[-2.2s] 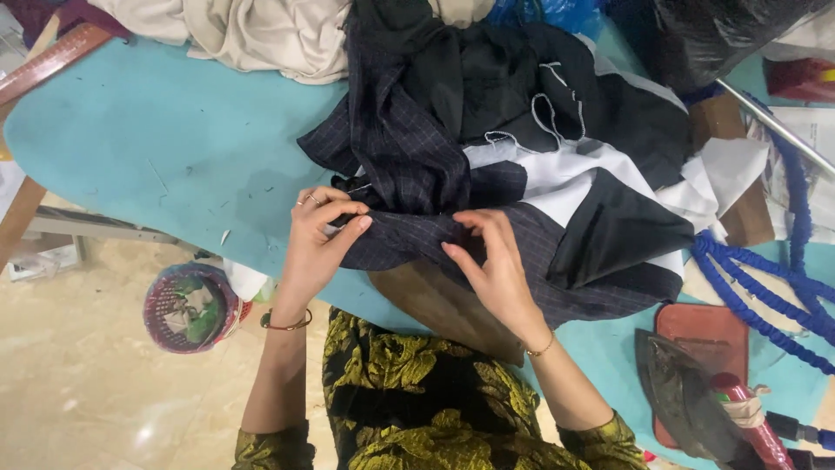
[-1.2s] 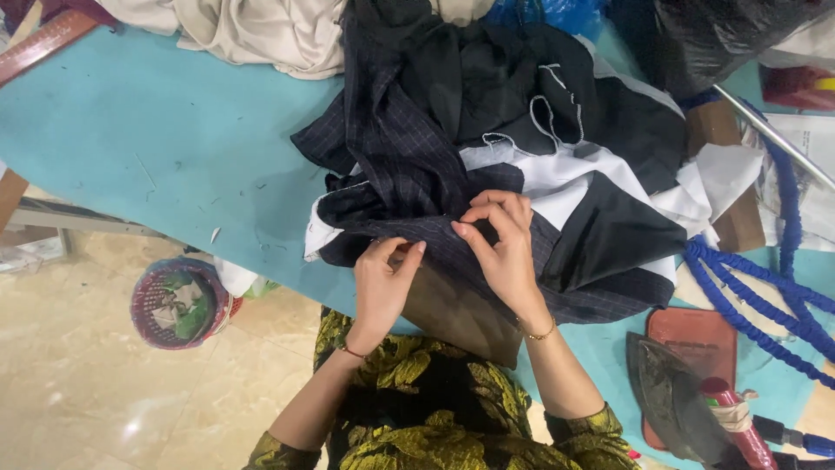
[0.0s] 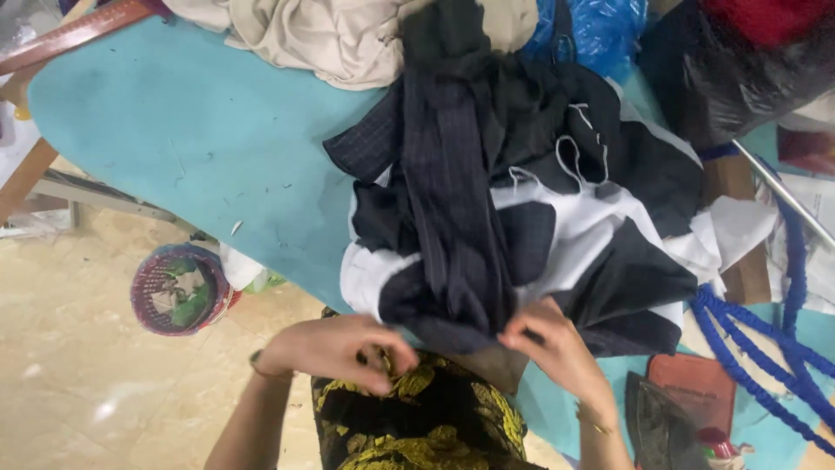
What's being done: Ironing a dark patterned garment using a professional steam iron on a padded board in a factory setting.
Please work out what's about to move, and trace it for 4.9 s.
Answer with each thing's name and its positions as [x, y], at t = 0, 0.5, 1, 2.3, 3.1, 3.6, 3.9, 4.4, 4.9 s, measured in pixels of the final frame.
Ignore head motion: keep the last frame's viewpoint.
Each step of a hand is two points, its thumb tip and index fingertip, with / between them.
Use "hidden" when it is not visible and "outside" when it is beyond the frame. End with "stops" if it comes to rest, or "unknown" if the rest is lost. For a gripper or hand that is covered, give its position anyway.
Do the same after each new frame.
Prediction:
dark checked jacket: [502, 202] [500, 213] [498, 211] [507, 219] [495, 215] [526, 222] [539, 234] [357, 208] [245, 251]
left hand: [390, 381]/[417, 361] [384, 195]/[384, 192] [429, 151]/[408, 157] [516, 82]/[519, 41] [442, 315]/[446, 315] [479, 287]/[469, 280] [455, 266]/[450, 268] unknown
right hand: [500, 340]/[507, 342] [532, 340]/[524, 332] [512, 254]/[519, 239] [562, 238]/[574, 224] [493, 148]/[483, 150] outside outside [592, 287]/[596, 258] [569, 455]/[570, 423]

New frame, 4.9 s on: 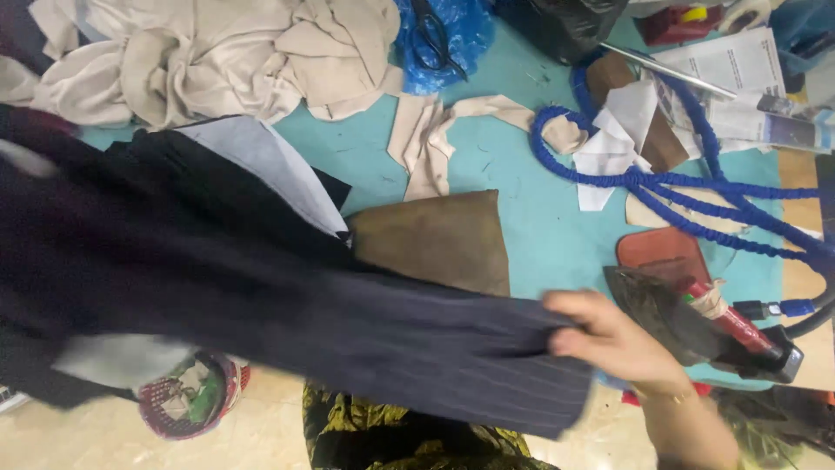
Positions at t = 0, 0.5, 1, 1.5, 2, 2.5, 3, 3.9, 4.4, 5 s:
dark checked jacket: [196, 261] [288, 260] [298, 237] [303, 240] [280, 249] [291, 243] [271, 223] [256, 233] stops
steam iron with red handle: [698, 322] [698, 322] [698, 322] [698, 322] [686, 311] [576, 315] [508, 288] [406, 227] [435, 250] [387, 213]
left hand: [107, 180]/[99, 206] [379, 192]/[365, 188] [449, 268]/[456, 232] [459, 299]/[452, 257] [447, 275]/[422, 239] [369, 170]/[358, 150] [341, 180]/[340, 169] [328, 178]/[339, 171] [324, 180]/[337, 170] [321, 180]/[335, 171]
right hand: [558, 335]/[550, 310] [572, 318]/[581, 318] [486, 322]/[498, 285] [616, 345]/[626, 313] [685, 310]/[688, 274] [579, 309]/[589, 289] [502, 294]/[515, 272] [389, 226]/[410, 209] [427, 254]/[448, 237] [370, 208]/[395, 191]

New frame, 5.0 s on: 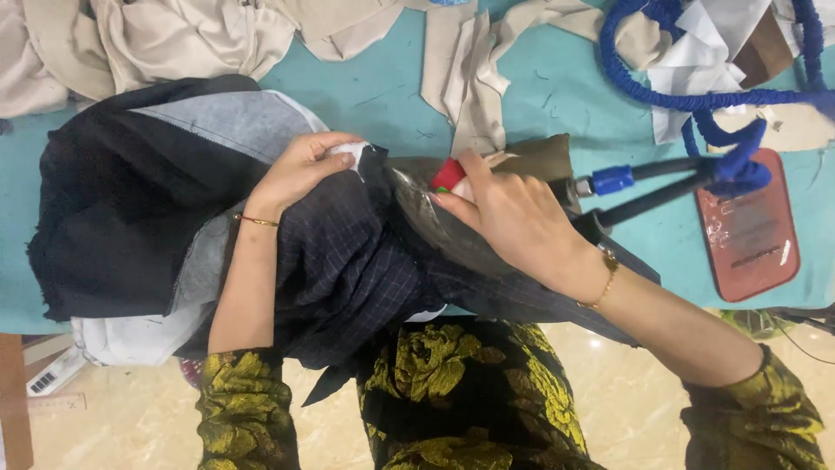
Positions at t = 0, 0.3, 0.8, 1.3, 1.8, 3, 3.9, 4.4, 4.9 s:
dark checked jacket: [294, 235] [294, 234] [296, 230] [298, 228] [309, 240] [337, 252] [352, 236] [339, 238] [331, 236]
steam iron with red handle: [470, 215] [525, 251] [600, 285] [565, 260] [719, 305] [800, 246] [800, 246] [800, 246] [763, 243]
left hand: [350, 156]/[363, 139] [349, 160]/[362, 140] [349, 159]/[362, 142] [344, 154]/[355, 139] [340, 159]/[354, 144] [493, 170]/[486, 159] [510, 216]/[484, 177] [472, 193]/[464, 173] [471, 192]/[464, 176]
right hand: [440, 205]/[463, 173] [499, 253]/[519, 224] [587, 296]/[609, 270] [538, 269]/[559, 242] [723, 296]/[721, 285] [640, 300]/[641, 303] [498, 289]/[506, 236] [574, 271]/[601, 224] [762, 235]/[777, 203]

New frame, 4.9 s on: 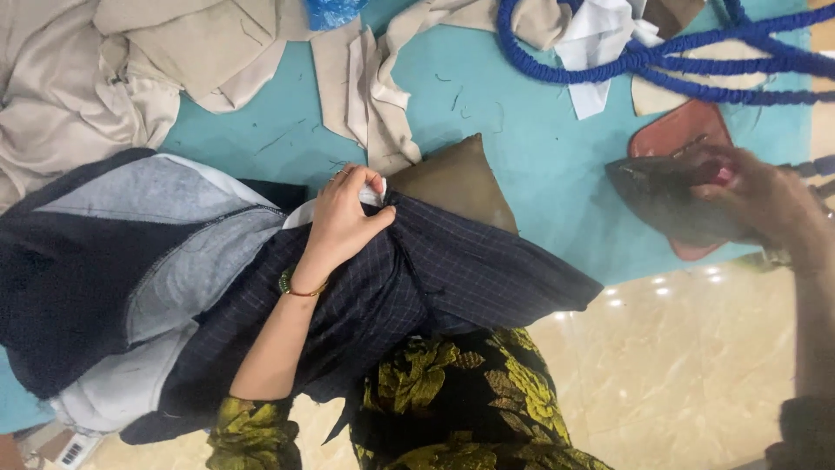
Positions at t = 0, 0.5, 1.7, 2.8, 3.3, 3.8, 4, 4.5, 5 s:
dark checked jacket: [248, 287] [234, 285] [236, 285] [320, 265] [396, 247] [415, 238] [425, 249] [318, 271] [279, 141]
steam iron with red handle: [698, 198] [588, 289] [480, 272] [624, 310] [753, 196] [742, 201] stops
left hand: [388, 210]/[375, 196] [389, 204]/[376, 193] [383, 201]/[376, 191] [375, 191]/[366, 179] [313, 168]/[313, 161] [326, 157]/[324, 150] [340, 173]/[332, 162] [291, 205]/[286, 215] unknown
right hand: [697, 190]/[710, 152] [589, 275]/[612, 255] [442, 273]/[482, 262] [611, 323]/[630, 301] [731, 194]/[759, 171] [656, 232]/[703, 202] [590, 284]/[596, 237] [665, 212]/[675, 217] outside

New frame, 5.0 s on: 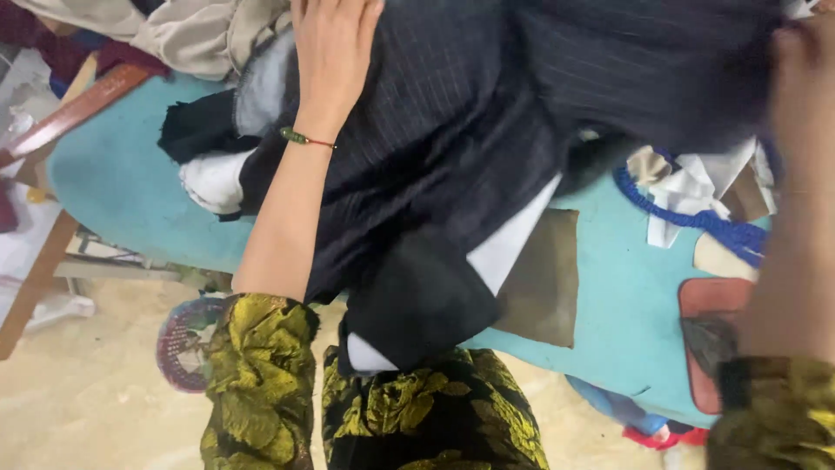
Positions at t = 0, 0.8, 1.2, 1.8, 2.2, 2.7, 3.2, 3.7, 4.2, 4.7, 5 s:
dark checked jacket: [431, 144] [388, 177] [429, 183] [443, 188] [439, 190] [443, 201] [485, 277] [528, 285] [523, 269] [548, 256] [541, 257]
brown pressing cushion: [541, 278] [541, 278] [541, 278] [541, 278] [541, 278] [536, 290] [485, 253] [448, 227] hidden hidden hidden
right hand: [776, 49]/[788, 15] [422, 288]/[405, 257] [691, 188]/[681, 189] [623, 295]/[640, 281] [551, 323]/[541, 308] [592, 255]/[556, 239] [635, 290]/[629, 276] [646, 336]/[653, 318] [617, 298]/[624, 297] [561, 342]/[581, 306] [572, 335]/[600, 305]

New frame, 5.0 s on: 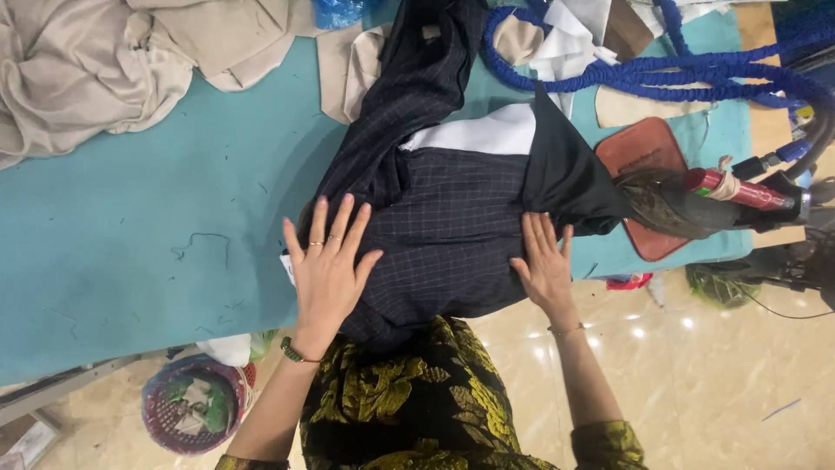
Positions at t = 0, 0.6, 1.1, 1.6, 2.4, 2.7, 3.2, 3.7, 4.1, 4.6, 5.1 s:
dark checked jacket: [444, 202] [455, 208] [457, 210] [438, 224] [428, 199] [430, 202] [427, 193] [428, 196] [433, 205] [437, 207] [442, 208]
steam iron with red handle: [711, 202] [711, 202] [711, 202] [699, 207] [519, 289] [479, 285] [416, 275] [446, 283] [546, 312] [545, 308] [554, 295]
left hand: [380, 250]/[370, 205] [362, 243]/[364, 210] [358, 237]/[362, 209] [338, 233]/[343, 206] [324, 224]/[319, 206] [324, 223]/[312, 228] [318, 218]/[310, 230] [317, 217]/[310, 226] [314, 220]/[306, 226] stops
right hand: [509, 260]/[525, 216] [556, 244]/[565, 232] [631, 210]/[649, 197] [697, 211]/[707, 172] [519, 303]/[546, 274] [471, 304]/[502, 279] [401, 285]/[432, 259] [427, 295]/[463, 274] [539, 323]/[576, 301] [542, 324]/[575, 298] [554, 294]/[583, 282]

